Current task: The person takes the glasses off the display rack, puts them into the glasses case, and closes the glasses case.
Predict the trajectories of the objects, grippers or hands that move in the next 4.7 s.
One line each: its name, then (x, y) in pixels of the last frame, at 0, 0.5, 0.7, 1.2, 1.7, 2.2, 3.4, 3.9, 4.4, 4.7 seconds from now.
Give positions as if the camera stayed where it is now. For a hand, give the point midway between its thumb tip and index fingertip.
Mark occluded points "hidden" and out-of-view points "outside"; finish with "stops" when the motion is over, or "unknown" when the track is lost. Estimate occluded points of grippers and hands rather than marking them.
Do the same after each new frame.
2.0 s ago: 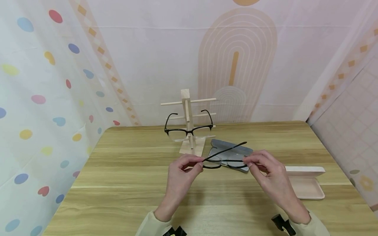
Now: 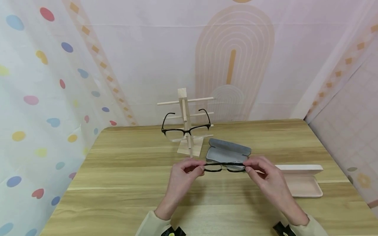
black thick-framed glasses: (224, 166) (225, 163) (225, 161) (226, 157) (229, 156) (231, 157) (228, 156) stops
left hand: (196, 165) (196, 162) (196, 160) (198, 153) (201, 150) (204, 150) (203, 148) (203, 149) stops
right hand: (236, 165) (234, 163) (234, 162) (236, 159) (238, 159) (239, 160) (235, 158) (236, 156) stops

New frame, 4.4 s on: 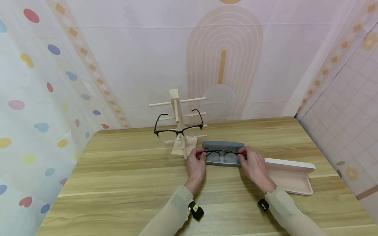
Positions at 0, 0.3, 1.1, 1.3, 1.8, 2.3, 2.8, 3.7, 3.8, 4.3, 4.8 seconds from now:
left hand: (196, 151) (196, 152) (197, 154) (198, 154) (195, 150) (196, 141) (198, 140) (198, 147) (198, 147) (199, 151) (198, 157)
right hand: (230, 153) (230, 154) (229, 156) (229, 156) (232, 155) (233, 142) (229, 142) (227, 148) (227, 148) (228, 152) (227, 157)

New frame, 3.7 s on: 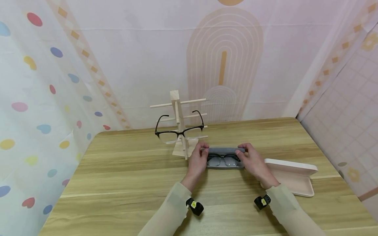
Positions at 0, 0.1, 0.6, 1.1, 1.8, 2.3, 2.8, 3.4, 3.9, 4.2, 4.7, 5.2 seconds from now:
left hand: (199, 148) (199, 148) (199, 152) (199, 158) (198, 164) (199, 163) (197, 166) (185, 165) (162, 158) (149, 153) (141, 140) (142, 132)
right hand: (228, 148) (228, 149) (229, 153) (228, 158) (228, 162) (227, 155) (224, 153) (215, 154) (211, 147) (211, 141) (206, 134) (202, 126)

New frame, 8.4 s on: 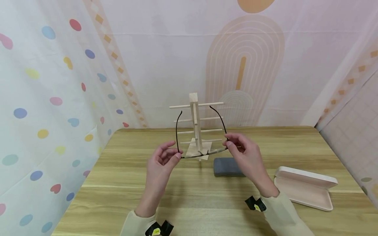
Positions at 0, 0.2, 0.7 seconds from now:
left hand: (170, 149) (171, 151) (175, 156)
right hand: (216, 139) (218, 142) (223, 144)

